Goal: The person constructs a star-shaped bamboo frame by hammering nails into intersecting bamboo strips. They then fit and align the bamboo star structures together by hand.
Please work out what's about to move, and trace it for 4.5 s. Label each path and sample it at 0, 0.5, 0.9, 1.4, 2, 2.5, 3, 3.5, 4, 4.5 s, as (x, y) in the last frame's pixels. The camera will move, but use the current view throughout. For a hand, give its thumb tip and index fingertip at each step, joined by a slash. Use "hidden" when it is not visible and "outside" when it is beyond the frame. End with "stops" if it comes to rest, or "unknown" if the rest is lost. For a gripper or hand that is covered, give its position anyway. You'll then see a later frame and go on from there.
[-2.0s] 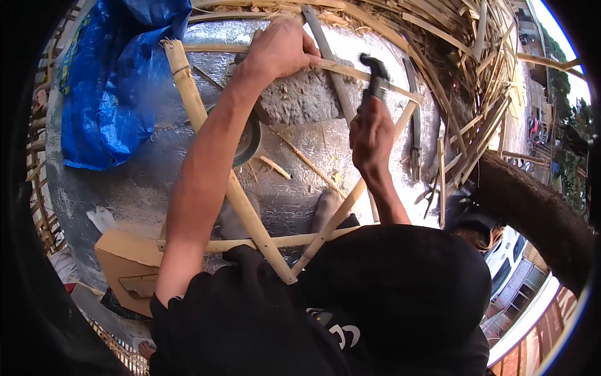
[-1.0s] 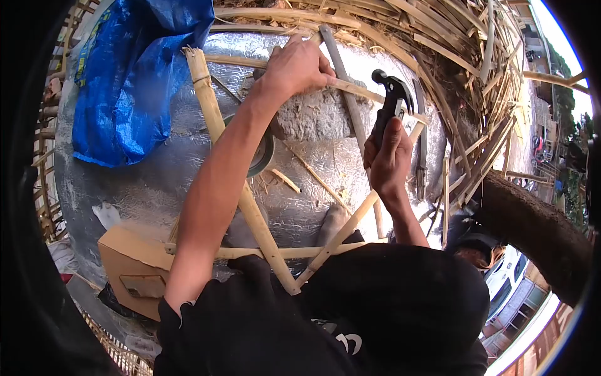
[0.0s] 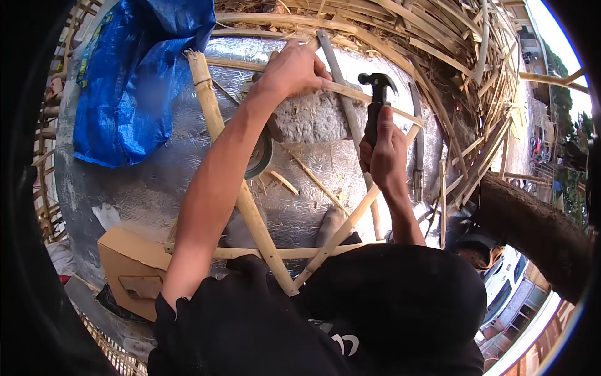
black claw hammer: (377, 103) (362, 107) (365, 111) (314, 81) (347, 94) (296, 91) (310, 80) (410, 126) (417, 184) (484, 162)
star-shaped bamboo frame: (296, 163) (301, 166) (298, 166) (292, 160) (291, 162) (291, 167) (290, 162) (297, 162) (320, 142) hidden
left hand: (329, 84)/(325, 75) (319, 83)/(316, 65) (272, 59)/(239, 67) (259, 57)/(239, 71) (256, 60)/(241, 65) (256, 62)/(242, 67) (259, 59)/(244, 66) (237, 97)/(200, 74) (263, 147)/(237, 158) unknown
right hand: (374, 101)/(364, 136) (370, 105)/(360, 138) (373, 110)/(360, 140) (325, 86)/(321, 120) (344, 100)/(321, 120) (311, 90)/(306, 121) (323, 85)/(312, 122) (410, 135)/(388, 158) (406, 170)/(395, 180) (483, 154)/(457, 148)

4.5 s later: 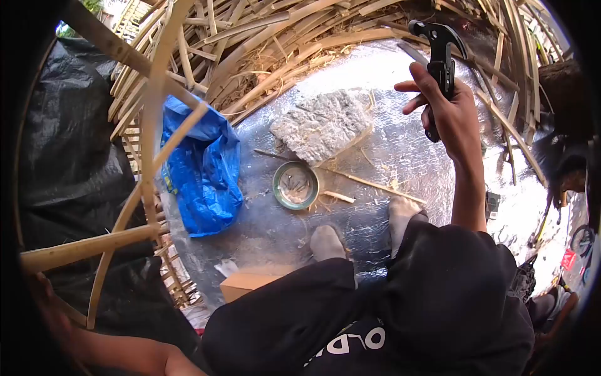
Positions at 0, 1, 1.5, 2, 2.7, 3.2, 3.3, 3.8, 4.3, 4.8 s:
black claw hammer: (439, 70) (363, 140) (336, 131) (334, 112) (333, 117) (345, 128) (344, 141) (378, 136) (341, 126) (332, 124)
star-shaped bamboo frame: (113, 160) (264, 163) (268, 160) (267, 163) (266, 162) (270, 163) (265, 161) (273, 166) (279, 175) (280, 172)
right hand: (412, 69)/(408, 83) (360, 152)/(379, 160) (331, 142)/(354, 143) (324, 134)/(349, 149) (325, 135)/(353, 152) (331, 145)/(358, 156) (337, 144)/(367, 154) (374, 131)/(384, 158) (334, 129)/(362, 138) (330, 138)/(352, 122)

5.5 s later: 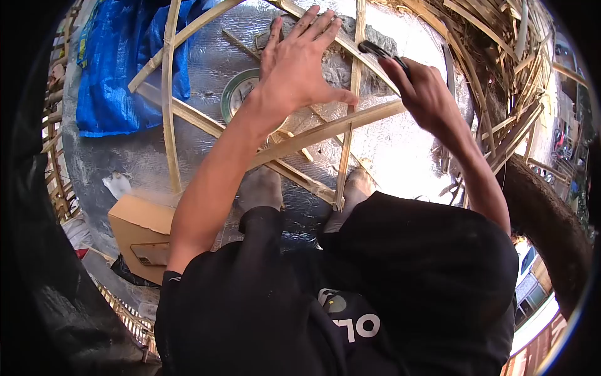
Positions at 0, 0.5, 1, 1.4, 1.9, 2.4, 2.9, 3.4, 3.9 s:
black claw hammer: (388, 58) (389, 50) (409, 38) (418, 34) (422, 46) (428, 55) (441, 73) (449, 72) (391, 78)
star-shaped bamboo frame: (263, 80) (266, 79) (269, 77) (268, 73) (279, 73) (291, 60) (300, 54) stops
right hand: (386, 62)/(403, 88) (393, 59)/(400, 78) (399, 47)/(423, 74) (405, 44)/(422, 79) (408, 43)/(419, 75) (428, 55)/(418, 76) (423, 59)/(419, 83) (425, 54)/(421, 80) (408, 65)/(413, 94)

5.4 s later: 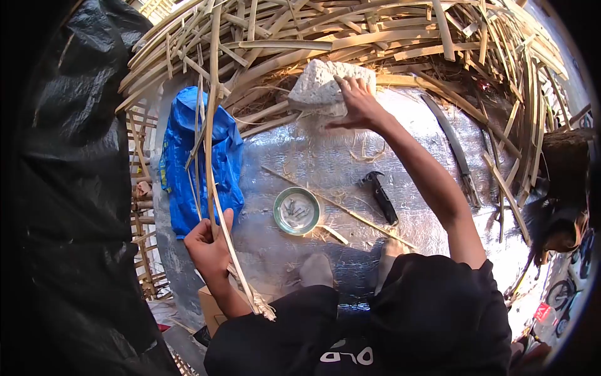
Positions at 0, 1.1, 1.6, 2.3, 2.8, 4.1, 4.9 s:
black claw hammer: (381, 196) (381, 196) (381, 196) (381, 197) (460, 184) (469, 202) (469, 191)
star-shaped bamboo frame: (212, 164) (210, 208) (211, 213) (250, 184) (294, 178) (368, 162) (360, 154)
rough gray concrete block: (331, 87) (311, 87) (317, 102) (335, 142) stops
left hand: (227, 209)/(222, 236) (225, 223)/(223, 246) (226, 225)/(227, 245) (287, 189)/(276, 215) (304, 186)/(273, 181) (304, 167)/(276, 162) (286, 151)/(255, 145)
right hand: (329, 124)/(336, 79) (317, 105)/(344, 60) (326, 124)/(345, 80) (382, 213)/(394, 200) (449, 192)/(455, 196) (452, 204)/(458, 208) (450, 190)/(461, 201)

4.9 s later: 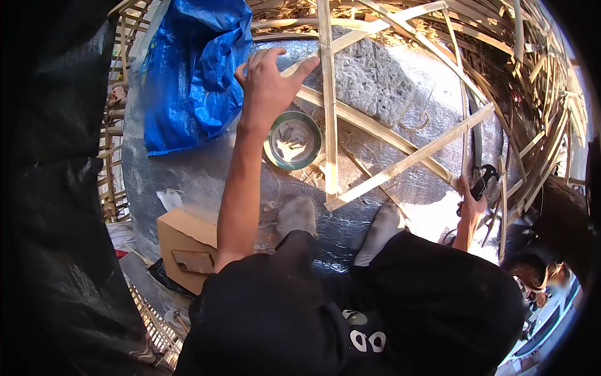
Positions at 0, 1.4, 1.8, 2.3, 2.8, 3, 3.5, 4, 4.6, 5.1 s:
black claw hammer: (480, 186) (316, 29) (308, 58) (318, 48) (329, 37) (329, 41) (324, 45) (313, 52) (333, 42) (357, 49)
star-shaped bamboo frame: (394, 99) (360, 80) (349, 87) (352, 86) (353, 88) (354, 88) (358, 92) (360, 89) (364, 75) (367, 77)
left hand: (312, 63)/(272, 45) (321, 69)/(304, 79) (319, 68)/(302, 77) (321, 69)/(304, 79) (323, 67)/(306, 79) (323, 68)/(306, 80) (322, 71)/(308, 76) (326, 75)/(310, 83) stops
right hand: (463, 176)/(467, 192) (350, 53)/(355, 25) (350, 76)/(338, 48) (350, 69)/(355, 47) (350, 61)/(358, 49) (356, 62)/(362, 60) (347, 60)/(349, 72) (355, 58)/(353, 71) (347, 65)/(350, 78) (358, 66)/(357, 80)

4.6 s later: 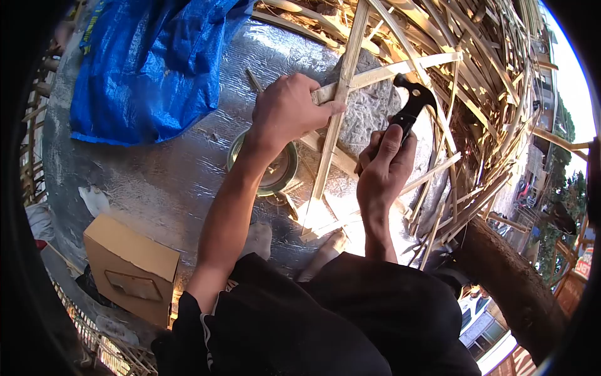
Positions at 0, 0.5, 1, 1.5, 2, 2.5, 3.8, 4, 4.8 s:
black claw hammer: (408, 115) (433, 145) (425, 141) (403, 123) (463, 191) (453, 208) (425, 209) (427, 209) (421, 207)
star-shaped bamboo frame: (385, 132) (385, 132) (389, 127) (385, 132) (388, 150) (426, 138) (388, 126) (401, 121) (321, 124)
left hand: (345, 109)/(315, 107) (343, 108)/(310, 106) (342, 112)/(311, 104) (342, 110)/(310, 102) (334, 138)/(307, 136) (377, 140)/(344, 132) (317, 195)/(314, 201) (344, 185)/(335, 186) (297, 226)/(294, 224)
right hand: (384, 124)/(373, 132) (398, 134)/(382, 140) (402, 140)/(389, 140) (381, 134)/(368, 148) (468, 200)/(449, 179) (442, 217)/(435, 213) (418, 219)/(410, 212) stops

